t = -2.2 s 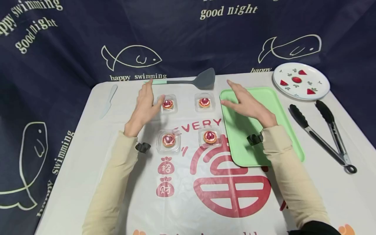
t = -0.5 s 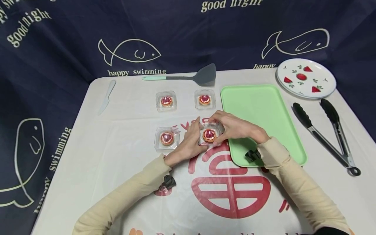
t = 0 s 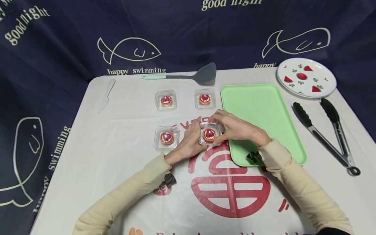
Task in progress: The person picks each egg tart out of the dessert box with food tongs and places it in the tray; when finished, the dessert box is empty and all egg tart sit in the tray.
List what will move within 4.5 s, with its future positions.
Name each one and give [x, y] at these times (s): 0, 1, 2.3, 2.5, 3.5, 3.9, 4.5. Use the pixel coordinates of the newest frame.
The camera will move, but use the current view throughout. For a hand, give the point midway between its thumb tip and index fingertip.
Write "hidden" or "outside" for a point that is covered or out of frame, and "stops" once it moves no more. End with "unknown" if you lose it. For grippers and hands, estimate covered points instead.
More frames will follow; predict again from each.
clear plastic dessert box lid: [209, 133] [209, 130] [210, 155] [211, 162] stops
left hand: [207, 132] [210, 131] [210, 156] [211, 161] [196, 143] [169, 120] [167, 138]
right hand: [214, 134] [213, 130] [217, 156] [217, 161] [207, 148] [184, 132] [174, 137]

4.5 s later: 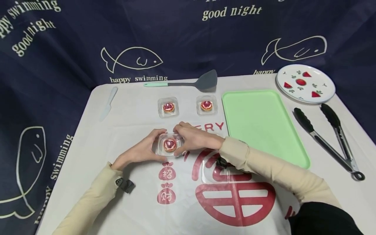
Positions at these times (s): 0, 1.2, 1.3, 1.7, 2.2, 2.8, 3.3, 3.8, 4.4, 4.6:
clear plastic dessert box lid: [169, 144] [170, 144] [170, 144] [170, 144] [170, 142] [170, 141] [171, 146] [172, 162] [176, 171] [176, 171]
left hand: [170, 145] [169, 145] [169, 145] [170, 144] [170, 145] [170, 141] [171, 142] [174, 161] [178, 174] [177, 175]
right hand: [177, 144] [178, 146] [178, 145] [178, 145] [176, 144] [178, 136] [179, 149] [179, 165] [184, 173] [185, 174]

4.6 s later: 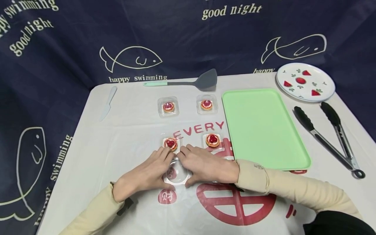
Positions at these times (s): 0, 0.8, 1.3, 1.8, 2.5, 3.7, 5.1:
clear plastic dessert box lid: [206, 104] [206, 104] [206, 104] [207, 103] [207, 101] [200, 96] [191, 119]
left hand: [178, 175] [193, 115] [202, 107] [207, 106] [207, 102] [200, 98] [191, 118]
right hand: [185, 174] [211, 104] [213, 101] [212, 104] [214, 103] [208, 91] [198, 117]

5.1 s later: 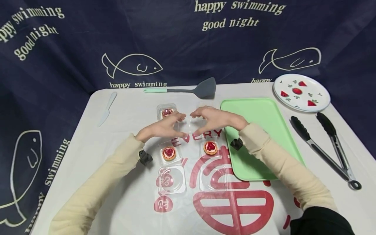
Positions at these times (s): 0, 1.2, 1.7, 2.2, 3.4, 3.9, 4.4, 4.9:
left hand: [189, 125] [180, 110] [161, 103] [164, 113] [167, 111] [165, 111] [166, 107] [164, 106]
right hand: [196, 124] [187, 112] [176, 102] [172, 108] [172, 111] [172, 110] [169, 107] [171, 101]

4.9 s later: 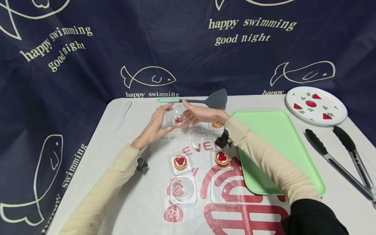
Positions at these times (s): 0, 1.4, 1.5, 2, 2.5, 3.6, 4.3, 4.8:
clear plastic dessert box lid: [175, 116] [173, 134] [172, 136] [173, 140] [174, 140] [178, 140] stops
left hand: [177, 116] [173, 134] [173, 136] [174, 139] [173, 137] [221, 156] stops
right hand: [184, 111] [180, 134] [179, 135] [180, 137] [180, 133] [243, 118] [353, 152] [354, 169]

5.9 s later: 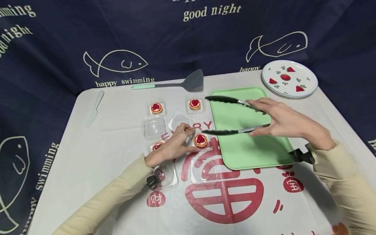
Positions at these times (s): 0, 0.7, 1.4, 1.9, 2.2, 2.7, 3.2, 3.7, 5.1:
black and steel food tongs: [253, 117] [239, 129] [234, 129] [240, 127] [255, 117] [265, 102] [262, 103] [261, 107] [244, 114]
egg tart with red berry topping: [200, 140] [200, 140] [200, 141] [202, 137] [212, 119] [230, 104] [226, 104] stops
left hand: [201, 139] [200, 139] [201, 139] [201, 139] [201, 139] [201, 140] [201, 140] [201, 140] [171, 135]
right hand: [253, 118] [240, 131] [232, 133] [236, 131] [251, 118] [262, 104] [259, 104] [259, 107] [243, 112]

